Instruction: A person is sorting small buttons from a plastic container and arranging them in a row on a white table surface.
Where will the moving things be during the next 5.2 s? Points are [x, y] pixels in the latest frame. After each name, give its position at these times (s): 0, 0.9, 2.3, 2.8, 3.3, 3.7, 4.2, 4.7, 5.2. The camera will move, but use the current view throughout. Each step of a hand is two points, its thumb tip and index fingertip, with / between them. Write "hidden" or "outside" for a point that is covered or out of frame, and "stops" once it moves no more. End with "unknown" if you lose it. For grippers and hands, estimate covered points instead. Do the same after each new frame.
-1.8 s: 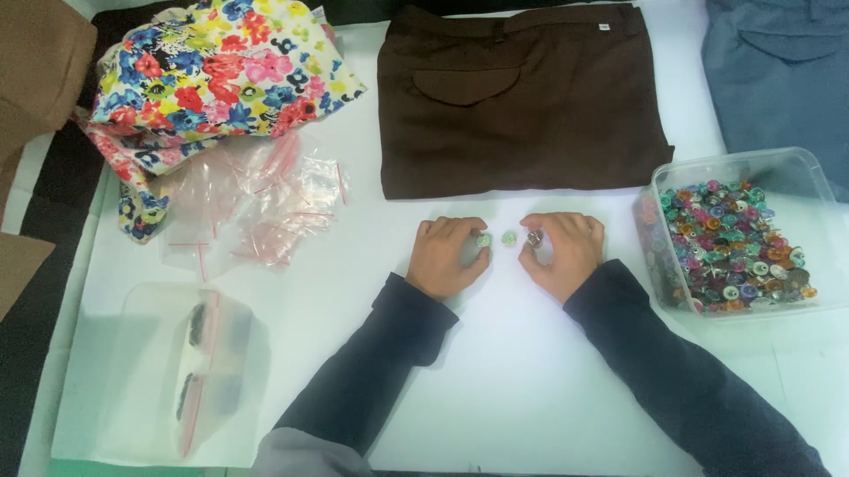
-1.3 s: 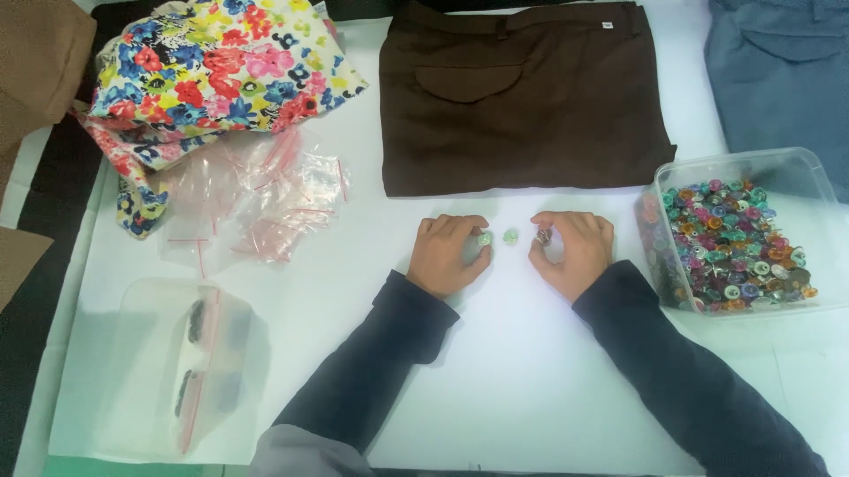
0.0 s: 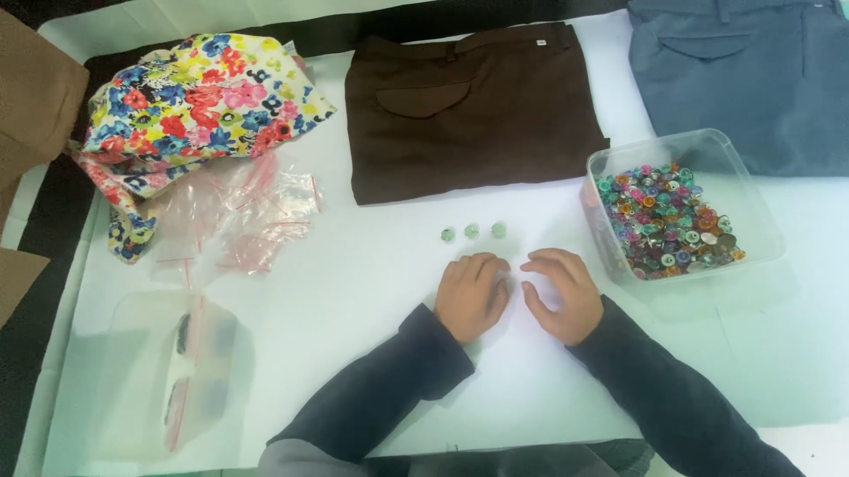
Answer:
pale green clear button: hidden hidden hidden hidden hidden [670, 206] [667, 206] [662, 200] [651, 204]
left hand: [500, 284]/[504, 271] [636, 232]/[631, 183] [640, 214]/[654, 189] [650, 216]/[661, 162] [648, 216]/[656, 183] [650, 218]/[653, 208] [648, 219]/[656, 214] [662, 213]/[658, 200] [651, 214]/[655, 200]
right hand: [526, 282]/[522, 269] [635, 236]/[637, 196] [664, 208]/[664, 188] [662, 215]/[664, 199] [654, 218]/[664, 182] [678, 211]/[670, 188] [675, 207]/[673, 175] [667, 194]/[659, 191] [648, 202]/[658, 204]

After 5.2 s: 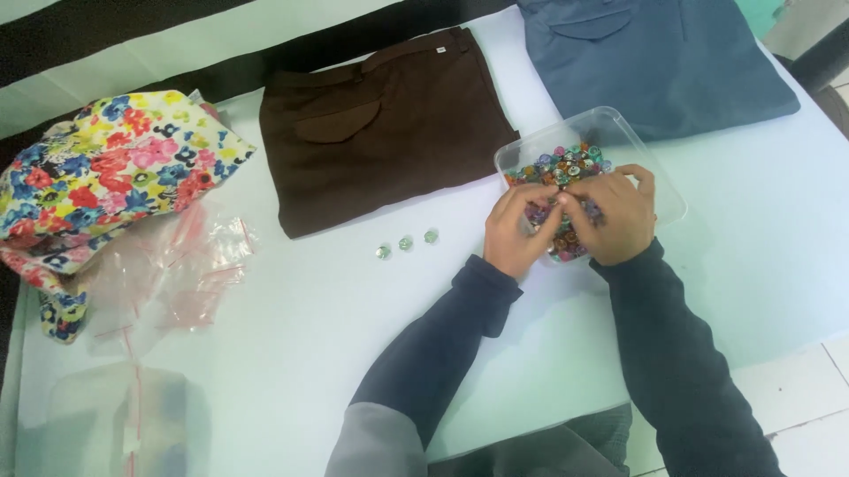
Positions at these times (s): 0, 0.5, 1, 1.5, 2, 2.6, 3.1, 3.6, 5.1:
pale green clear button: [558, 193] [442, 284] [356, 262] stops
left hand: [559, 203]/[556, 191] [446, 291]/[440, 281] [362, 269]/[354, 259] [365, 270]/[357, 258] [358, 268]/[357, 268] [355, 266]/[351, 260] [353, 267]/[350, 265] [361, 267]/[349, 253] [361, 268]/[351, 256]
right hand: [557, 191]/[568, 191] [444, 288]/[445, 281] [383, 260]/[377, 232] [400, 257]/[401, 234] [406, 255]/[404, 234] [409, 257]/[407, 235] [410, 256]/[408, 235] [409, 257]/[407, 239] [431, 249]/[430, 231]

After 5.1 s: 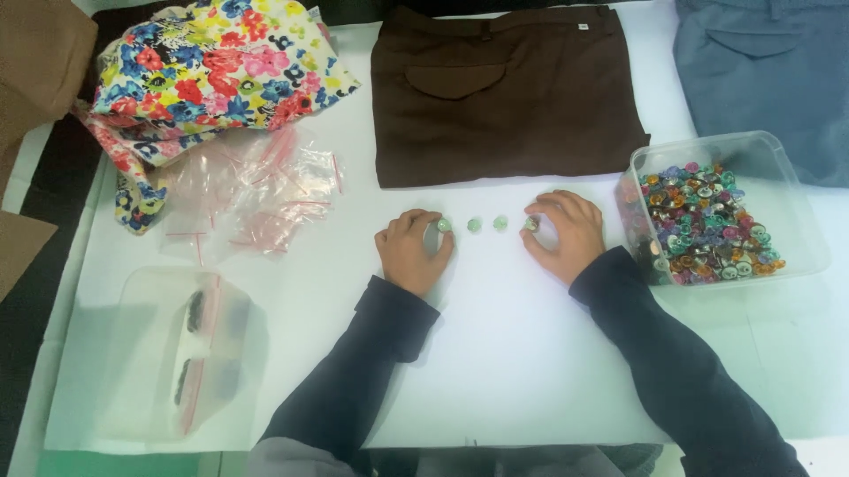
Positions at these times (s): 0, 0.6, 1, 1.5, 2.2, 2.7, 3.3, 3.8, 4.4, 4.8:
left hand: [448, 235]/[438, 220] [504, 284]/[508, 277] [641, 298]/[644, 281] [673, 240]/[688, 183] [667, 225]/[667, 202] [699, 220]/[693, 184] [689, 227]/[697, 178] [689, 219]/[700, 166] [694, 222]/[705, 169] [699, 218]/[694, 205]
right hand: [523, 234]/[527, 215] [545, 273]/[548, 249] [756, 246]/[758, 242] [682, 245]/[693, 182] [702, 222]/[703, 184] [713, 203]/[718, 168] [735, 209]/[731, 154] [726, 197]/[724, 198] [723, 210]/[696, 209] [731, 191]/[704, 201]

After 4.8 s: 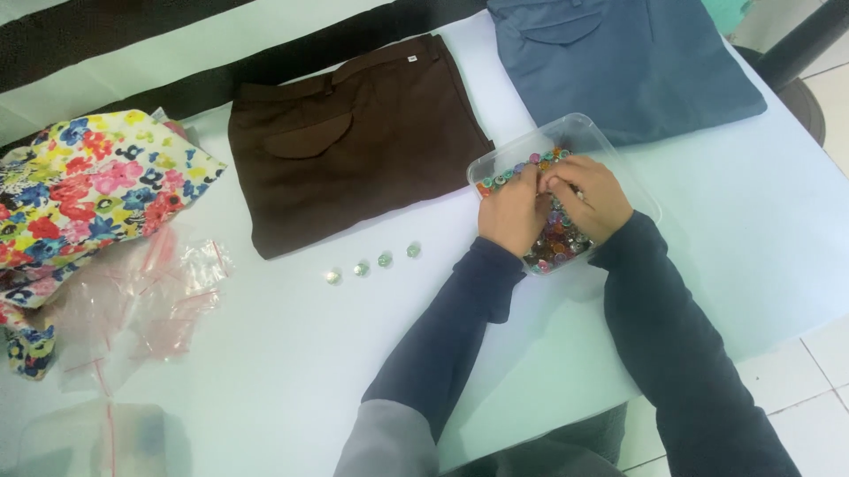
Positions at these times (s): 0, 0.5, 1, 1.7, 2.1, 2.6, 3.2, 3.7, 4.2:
pale green clear button: hidden [547, 168] [541, 167] [539, 162] [541, 164] [462, 265] [310, 282] [302, 279] [300, 280]
left hand: [544, 203]/[536, 192] [542, 200]/[535, 152] [541, 177]/[533, 152] [539, 177]/[534, 170] [541, 176]/[534, 173] [460, 275]/[459, 273] [306, 282]/[307, 278] [298, 277]/[299, 275] [308, 285]/[294, 270]
right hand: [552, 175]/[537, 188] [550, 178]/[545, 149] [553, 176]/[550, 149] [541, 172]/[538, 160] [544, 168]/[544, 163] [466, 276]/[454, 269] [351, 294]/[335, 279] [323, 282]/[321, 260] [324, 281]/[323, 265]

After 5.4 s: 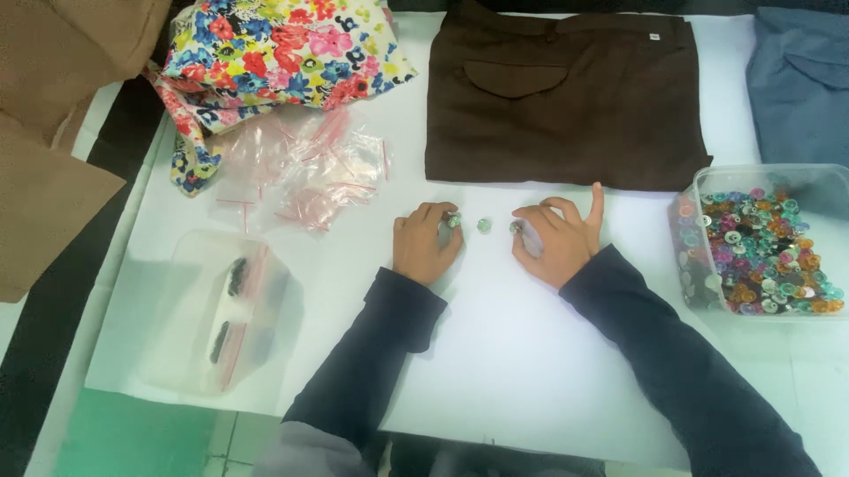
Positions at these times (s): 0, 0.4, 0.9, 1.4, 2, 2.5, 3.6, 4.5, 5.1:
left hand: [456, 228]/[454, 212] [458, 230]/[455, 211] [522, 289]/[523, 274] [694, 321]/[704, 280] [745, 301]/[770, 224] [738, 298]/[744, 237] [754, 266]/[743, 254] [760, 273]/[754, 255] [762, 259]/[770, 240]
right hand: [516, 235]/[516, 217] [518, 236]/[516, 219] [553, 273]/[563, 239] [759, 274]/[775, 272] [743, 268]/[755, 231] [734, 277]/[755, 234] [779, 244]/[774, 235] [809, 246]/[799, 222] [795, 243]/[814, 217]

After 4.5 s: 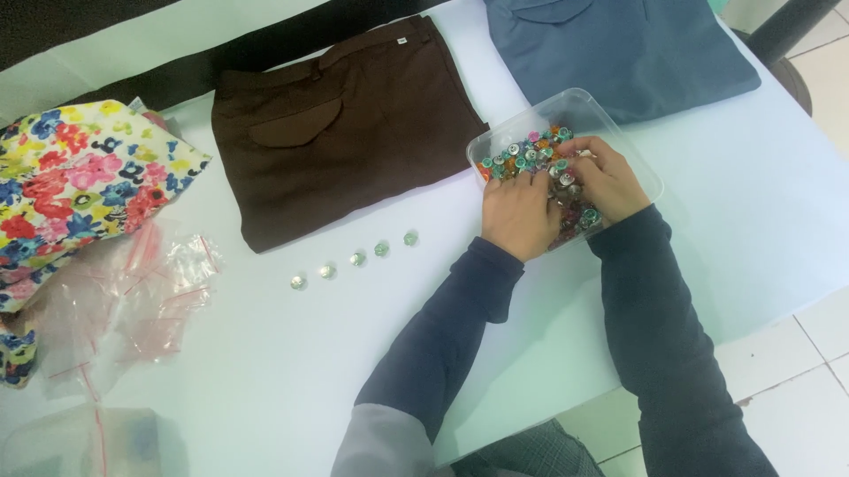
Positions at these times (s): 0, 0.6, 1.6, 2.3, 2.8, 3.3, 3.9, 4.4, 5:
left hand: [552, 203]/[545, 190] [544, 193]/[539, 176] [535, 194]/[539, 186] [540, 216]/[516, 181] [538, 200]/[533, 189] [553, 183]/[542, 175] [552, 185]/[546, 171] [546, 192]/[544, 173] [551, 192]/[546, 179]
right hand: [576, 165]/[562, 148] [559, 170]/[562, 142] [551, 182]/[548, 156] [543, 210]/[535, 167] [566, 189]/[554, 162] [573, 162]/[562, 153] [577, 166]/[567, 153] [568, 181]/[564, 151] [574, 151]/[560, 147]

